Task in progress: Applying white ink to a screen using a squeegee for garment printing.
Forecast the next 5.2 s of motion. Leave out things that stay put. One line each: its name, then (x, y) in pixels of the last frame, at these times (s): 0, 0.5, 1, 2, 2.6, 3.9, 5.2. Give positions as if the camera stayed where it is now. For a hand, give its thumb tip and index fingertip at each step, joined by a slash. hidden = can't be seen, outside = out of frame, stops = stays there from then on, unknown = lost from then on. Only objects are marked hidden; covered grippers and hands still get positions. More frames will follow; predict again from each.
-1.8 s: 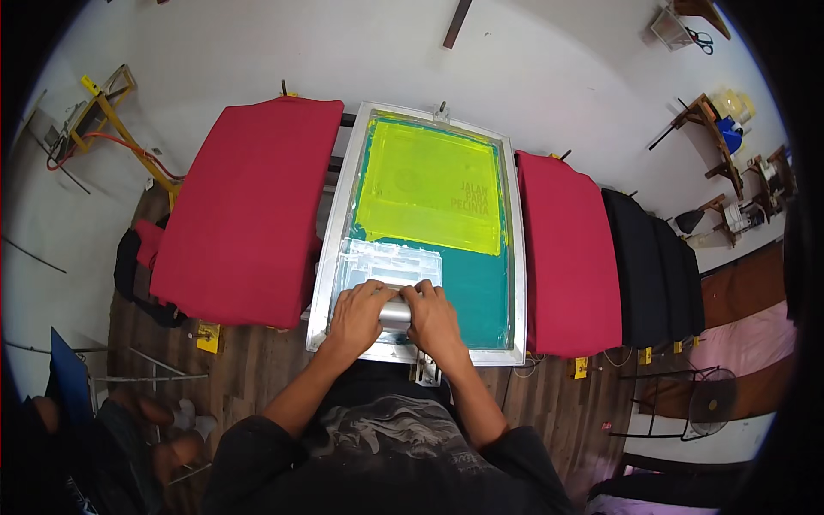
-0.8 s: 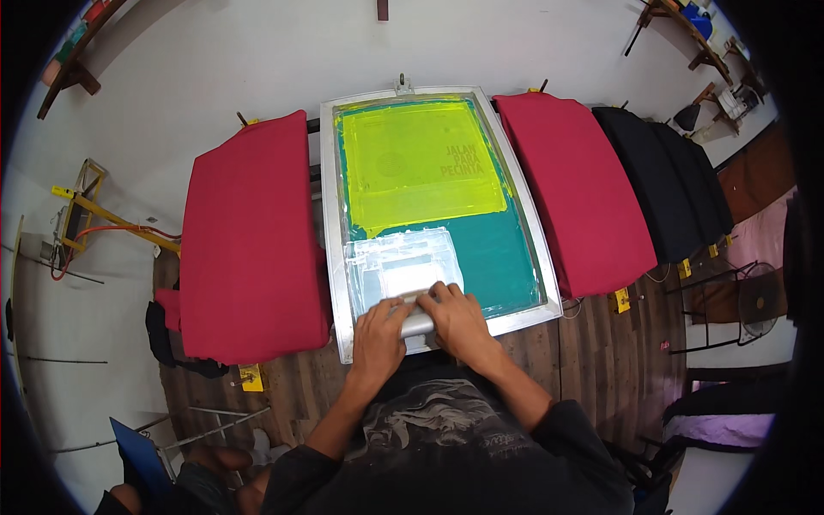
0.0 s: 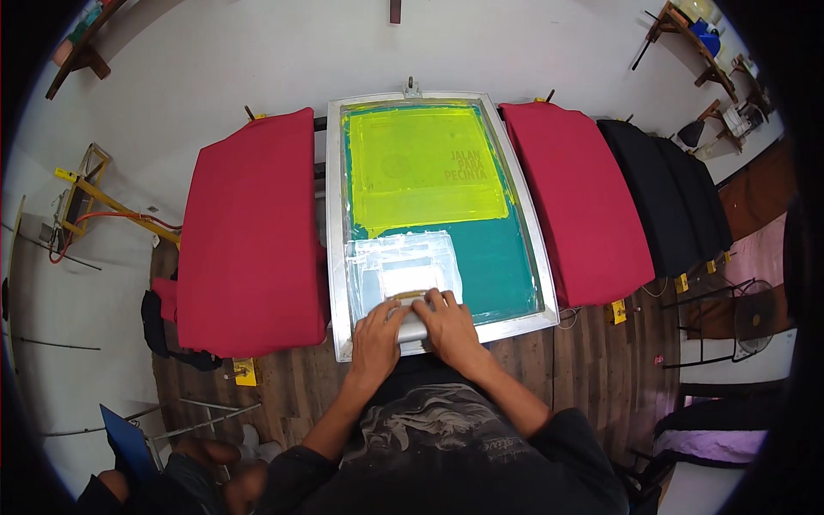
squeegee with aluminium handle: (411, 321) (411, 322) (413, 326) (414, 332) (417, 339) (414, 338) (414, 284)
left hand: (390, 336)/(406, 308) (390, 335)/(407, 309) (392, 343)/(408, 314) (392, 347)/(410, 317) (392, 358)/(409, 327) (395, 343)/(410, 321) (392, 290)/(403, 279)
right hand: (433, 331)/(419, 306) (433, 331)/(420, 306) (437, 335)/(421, 308) (438, 340)/(421, 313) (440, 352)/(422, 323) (436, 344)/(420, 319) (434, 290)/(420, 274)

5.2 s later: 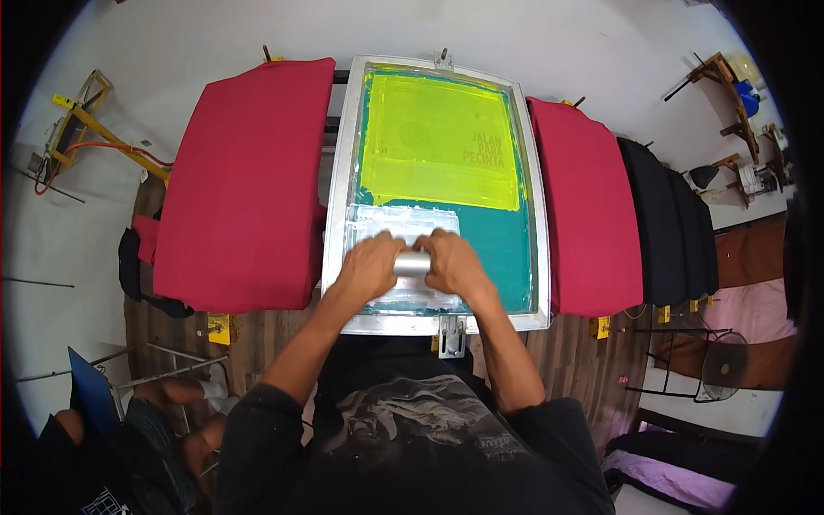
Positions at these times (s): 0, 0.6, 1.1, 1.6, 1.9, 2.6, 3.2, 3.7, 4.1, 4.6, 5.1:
squeegee with aluminium handle: (412, 261) (410, 256) (407, 277) (405, 252) (406, 286) (404, 305) stops
left hand: (388, 264)/(401, 254) (386, 259)/(405, 246) (385, 281)/(397, 270) (384, 254)/(400, 241) (386, 287)/(401, 272) (387, 326)/(397, 294) (386, 326)/(396, 293) (389, 328)/(400, 293) (389, 326)/(397, 291) (388, 323)/(397, 289) (386, 311)/(403, 289)
right hand: (431, 271)/(420, 252) (434, 267)/(422, 247) (425, 286)/(415, 265) (425, 259)/(415, 240) (424, 296)/(416, 272) (449, 348)/(462, 347) (440, 351)/(437, 349) (441, 349)/(444, 348) (443, 347)/(445, 347) (442, 353)/(455, 347) (424, 318)/(418, 292)

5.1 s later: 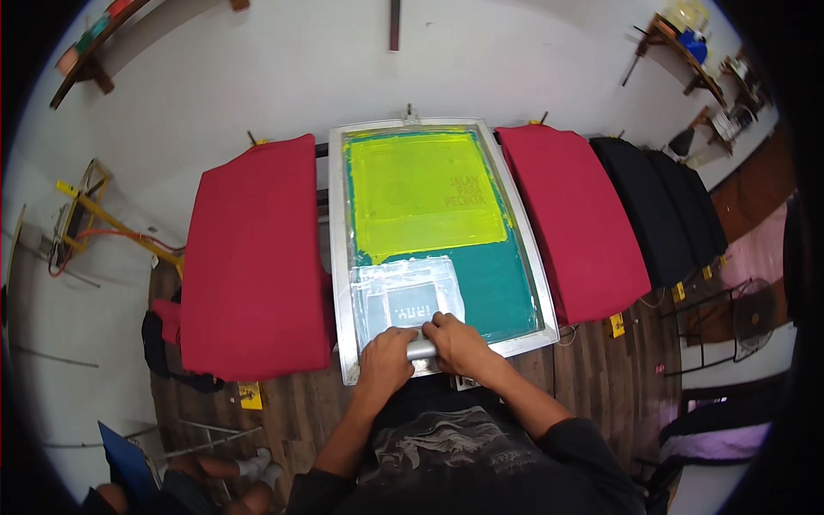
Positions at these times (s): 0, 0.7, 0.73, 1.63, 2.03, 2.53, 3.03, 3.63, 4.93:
squeegee with aluminium handle: (420, 346) (393, 308) (394, 313) (434, 306) (421, 293) (414, 330) (409, 301) (408, 290) (414, 331)
left hand: (402, 357)/(414, 334) (375, 315)/(387, 300) (376, 321)/(388, 306) (413, 320)/(420, 308) (396, 309)/(402, 298) (396, 328)/(406, 312) (391, 305)/(399, 290) (387, 299)/(398, 286) (394, 338)/(409, 315)
right hand: (439, 356)/(428, 334) (411, 312)/(402, 298) (412, 318)/(404, 304) (453, 314)/(441, 300) (442, 301)/(428, 291) (432, 323)/(418, 308) (424, 303)/(410, 288) (427, 294)/(413, 280) (434, 331)/(421, 312)

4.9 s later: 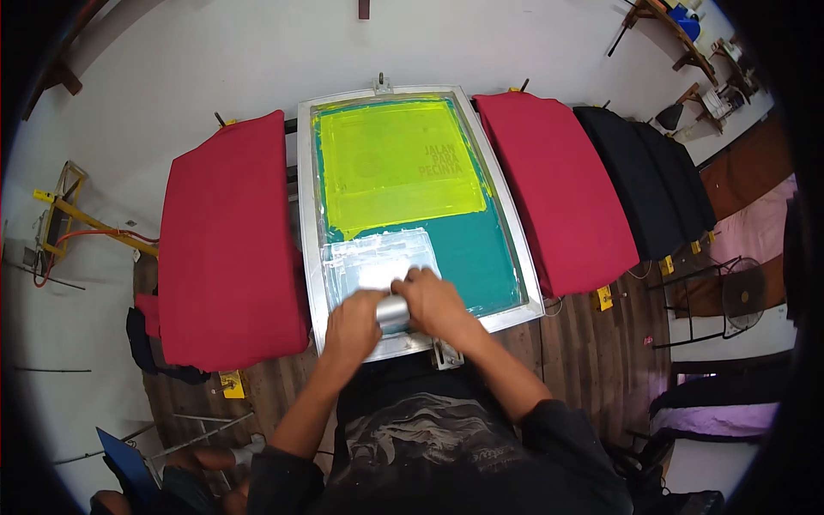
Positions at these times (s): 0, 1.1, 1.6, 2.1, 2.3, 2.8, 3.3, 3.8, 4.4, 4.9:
squeegee with aluminium handle: (391, 310) (399, 324) (401, 274) (398, 298) (388, 270) (398, 322) (399, 317) (372, 269) (398, 290) (399, 336)
left hand: (371, 318)/(385, 294) (376, 329)/(391, 310) (381, 282)/(393, 268) (376, 300)/(387, 287) (370, 278)/(378, 266) (377, 326)/(390, 308) (378, 319)/(392, 301) (352, 282)/(365, 264) (377, 297)/(389, 281) (377, 341)/(390, 320)
right hand: (412, 309)/(398, 290) (420, 329)/(404, 306) (420, 282)/(409, 264) (420, 299)/(403, 279) (410, 276)/(397, 259) (423, 325)/(403, 302) (421, 323)/(405, 298) (395, 278)/(382, 257) (421, 293)/(404, 274) (423, 341)/(405, 316)

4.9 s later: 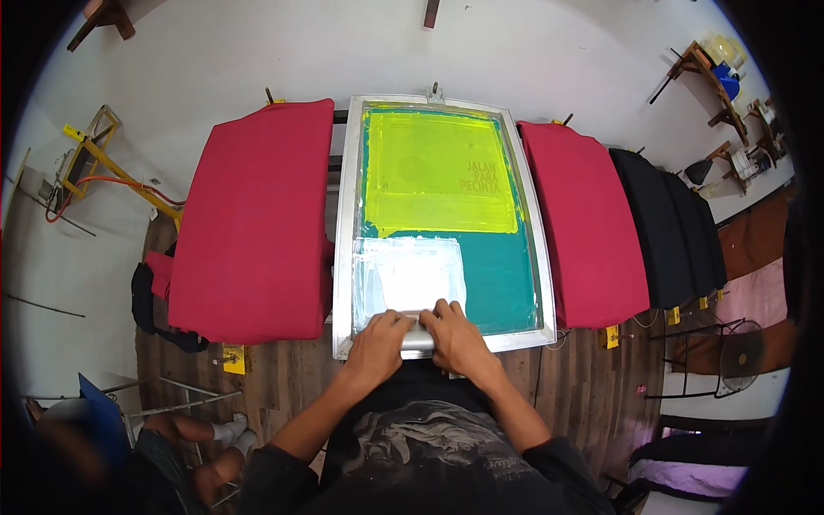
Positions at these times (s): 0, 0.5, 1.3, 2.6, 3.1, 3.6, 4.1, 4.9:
squeegee with aluminium handle: (416, 337) (409, 291) (414, 297) (389, 266) (408, 321) (427, 309) (411, 273) (414, 283)
left hand: (394, 338)/(410, 320) (389, 296)/(404, 279) (391, 302)/(408, 281) (372, 278)/(385, 263) (386, 329)/(401, 312) (406, 311)/(417, 297) (392, 284)/(405, 270) (395, 289)/(407, 273)
right hand: (439, 346)/(426, 318) (430, 298)/(419, 275) (431, 304)/(424, 280) (412, 280)/(400, 257) (429, 327)/(415, 307) (441, 315)/(435, 294) (431, 286)/(421, 267) (433, 291)/(421, 269)

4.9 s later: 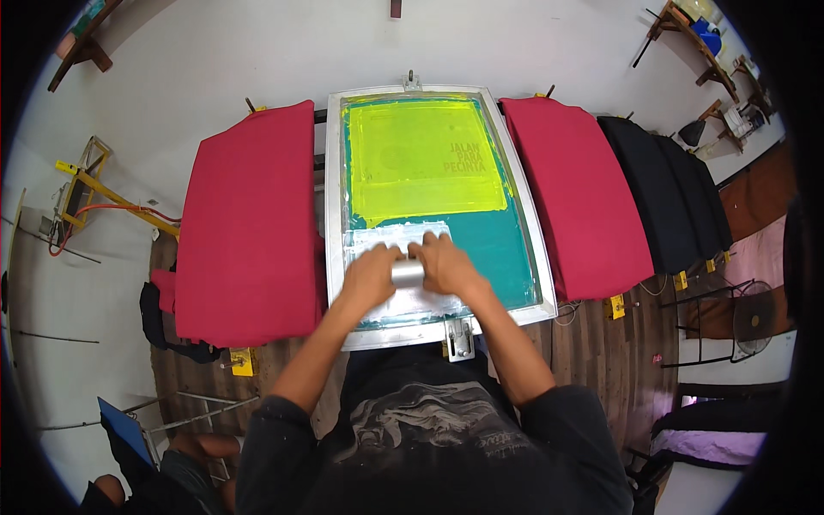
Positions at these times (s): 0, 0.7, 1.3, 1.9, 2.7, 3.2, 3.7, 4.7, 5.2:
squeegee with aluminium handle: (407, 272) (395, 277) (407, 258) (413, 290) (407, 288) (407, 291) (406, 278) (417, 330) (411, 305)
left hand: (389, 280)/(399, 262) (378, 284)/(390, 266) (388, 271)/(399, 254) (394, 296)/(405, 280) (386, 293)/(400, 276) (389, 299)/(403, 277) (386, 290)/(401, 269) (393, 338)/(408, 312) (388, 315)/(401, 292)
right hand: (427, 278)/(413, 257) (416, 282)/(402, 259) (430, 272)/(416, 250) (436, 295)/(421, 272) (428, 292)/(413, 270) (428, 299)/(417, 277) (428, 284)/(416, 266) (441, 341)/(424, 311) (432, 317)/(416, 288)

